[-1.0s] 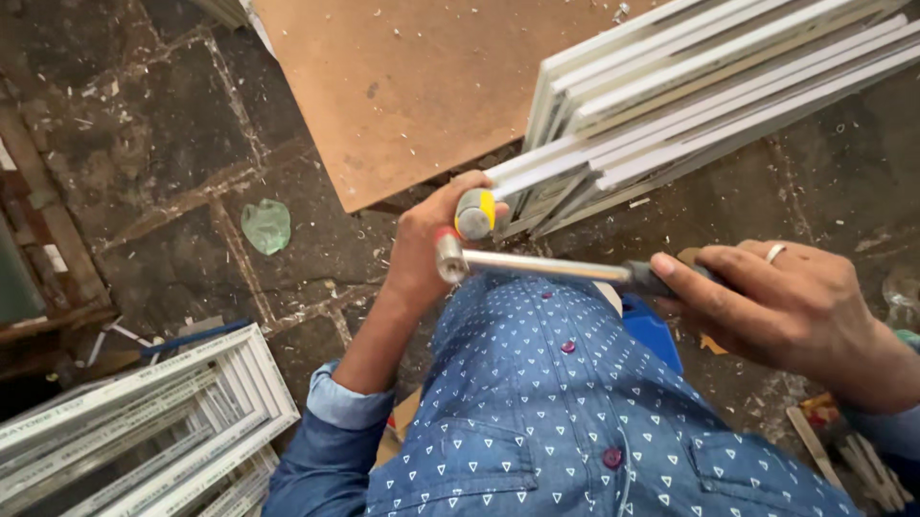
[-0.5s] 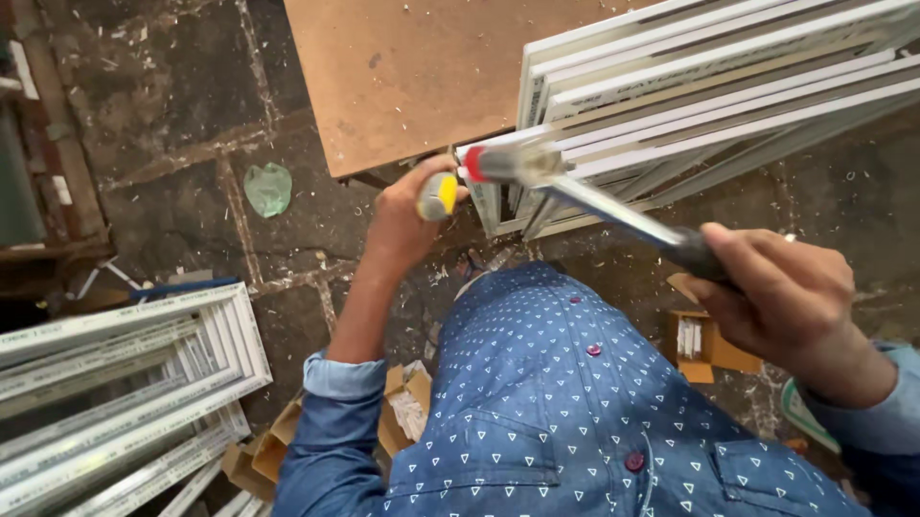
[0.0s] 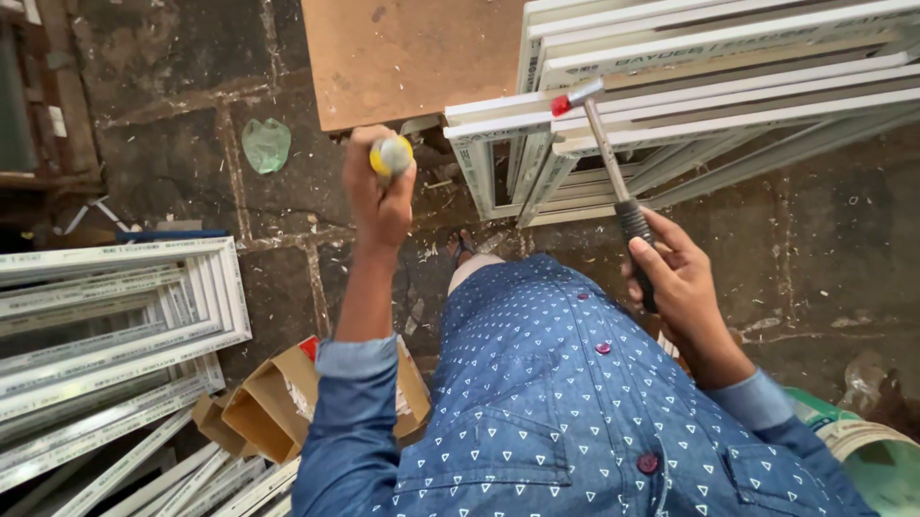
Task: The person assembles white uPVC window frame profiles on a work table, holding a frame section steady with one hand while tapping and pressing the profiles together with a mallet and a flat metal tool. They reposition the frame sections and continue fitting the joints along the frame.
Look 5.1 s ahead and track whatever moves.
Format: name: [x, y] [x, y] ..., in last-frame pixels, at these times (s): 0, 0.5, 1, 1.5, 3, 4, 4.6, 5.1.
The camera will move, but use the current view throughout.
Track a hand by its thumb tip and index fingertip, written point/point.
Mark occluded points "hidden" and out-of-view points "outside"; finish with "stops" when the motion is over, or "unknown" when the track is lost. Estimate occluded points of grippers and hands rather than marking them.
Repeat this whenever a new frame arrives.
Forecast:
red-tipped mallet with black grip: [615, 180] [653, 193] [647, 196] [664, 198] [737, 171] [581, 178] [575, 230] [588, 217]
yellow-handled chisel: [390, 157] [525, 164] [570, 184] [536, 203] [511, 202] [478, 138] [474, 132] [470, 138]
pair of white uPVC window frames: [726, 115] [726, 115] [726, 115] [726, 115] [701, 173] [592, 129] stops
left hand: [408, 156]/[394, 138] [584, 187]/[601, 157] [590, 216]/[620, 221] [568, 233]/[592, 218] [512, 205]/[513, 190] [556, 134]/[555, 134] [558, 133]/[555, 135] [546, 144]/[545, 144]
right hand: [634, 247]/[636, 211] [645, 259]/[661, 221] [638, 266]/[654, 233] [643, 266]/[662, 237] [688, 243]/[714, 222] [615, 246]/[598, 231] [625, 289]/[603, 248] [631, 281]/[614, 238]

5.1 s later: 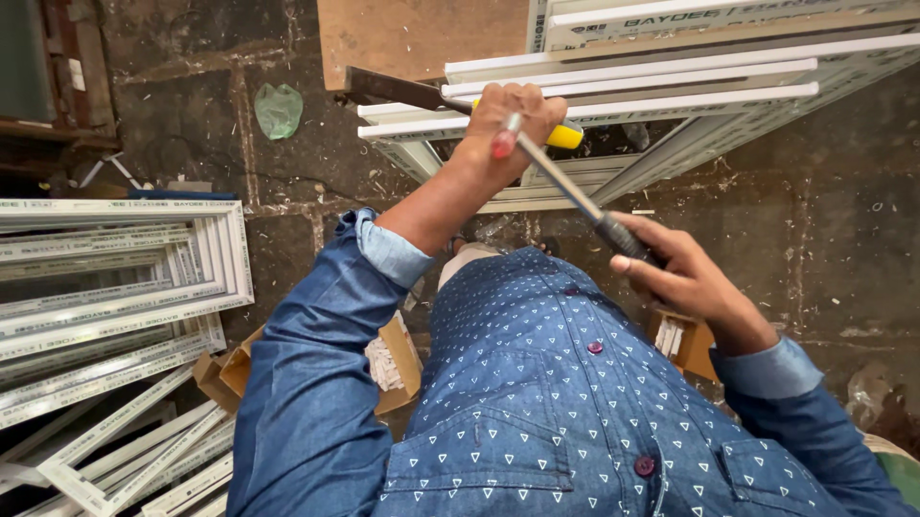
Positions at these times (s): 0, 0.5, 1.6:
red-tipped mallet with black grip: [578, 198] [570, 203] [641, 175]
left hand: [543, 118]/[541, 119] [538, 121]/[536, 122] [512, 116]/[548, 80]
right hand: [616, 267]/[604, 221] [613, 273]/[598, 228] [646, 246]/[646, 205]

